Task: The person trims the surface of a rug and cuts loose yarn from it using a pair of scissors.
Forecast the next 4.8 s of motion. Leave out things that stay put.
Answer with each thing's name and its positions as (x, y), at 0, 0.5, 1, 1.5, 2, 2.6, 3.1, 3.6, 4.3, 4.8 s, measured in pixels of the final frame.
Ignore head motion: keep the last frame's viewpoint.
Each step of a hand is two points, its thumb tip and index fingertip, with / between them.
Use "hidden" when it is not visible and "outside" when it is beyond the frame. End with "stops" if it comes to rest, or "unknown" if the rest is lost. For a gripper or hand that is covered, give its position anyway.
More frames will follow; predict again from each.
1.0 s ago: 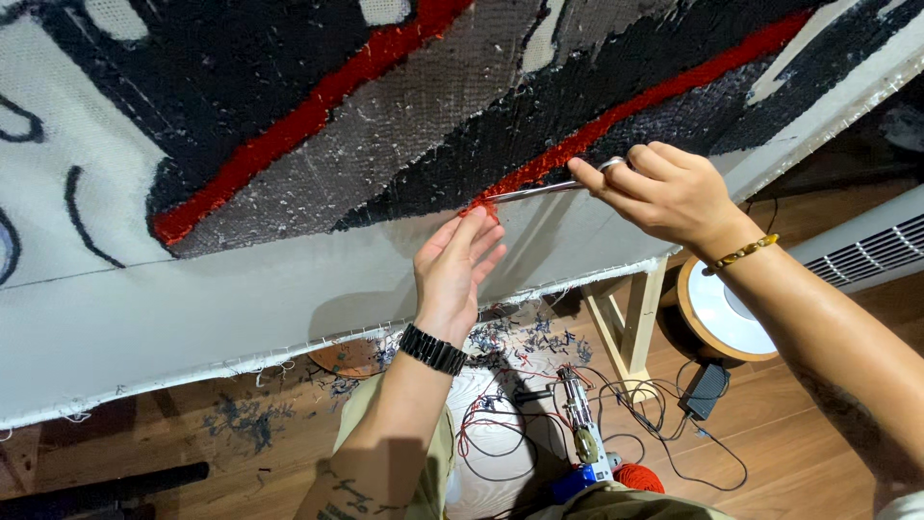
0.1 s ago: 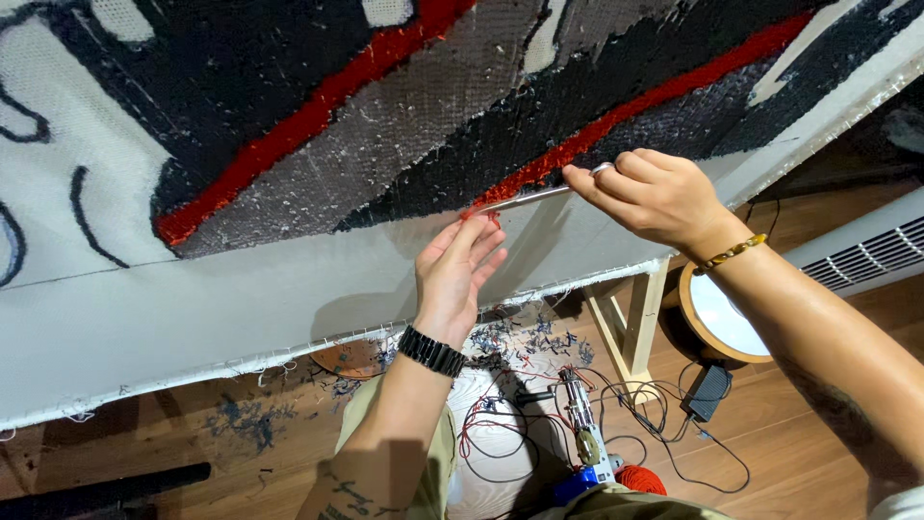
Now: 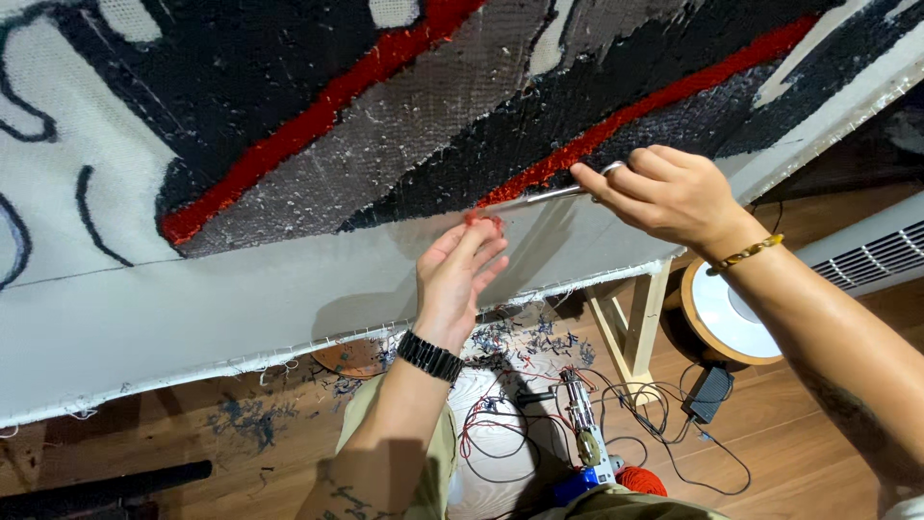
metal scissors: (560, 191) (553, 193) (551, 193) (566, 190) (562, 190) (582, 187) (600, 213) (636, 214) (633, 217) (640, 225)
left hand: (488, 224)/(487, 223) (474, 218)/(475, 217) (479, 225)/(480, 221) (485, 222)/(491, 235) (478, 224)/(485, 236) (506, 211)/(499, 216) (503, 193)/(508, 214) (563, 182)/(559, 203) (569, 193)/(558, 187) (555, 194)/(551, 194)
right hand: (599, 187)/(582, 172) (584, 189)/(568, 173) (586, 185)/(567, 175) (605, 188)/(588, 171) (604, 183)/(585, 171) (617, 186)/(602, 166) (631, 207)/(619, 190) (669, 215)/(667, 202) (651, 239)/(661, 223) (660, 253)/(671, 235)

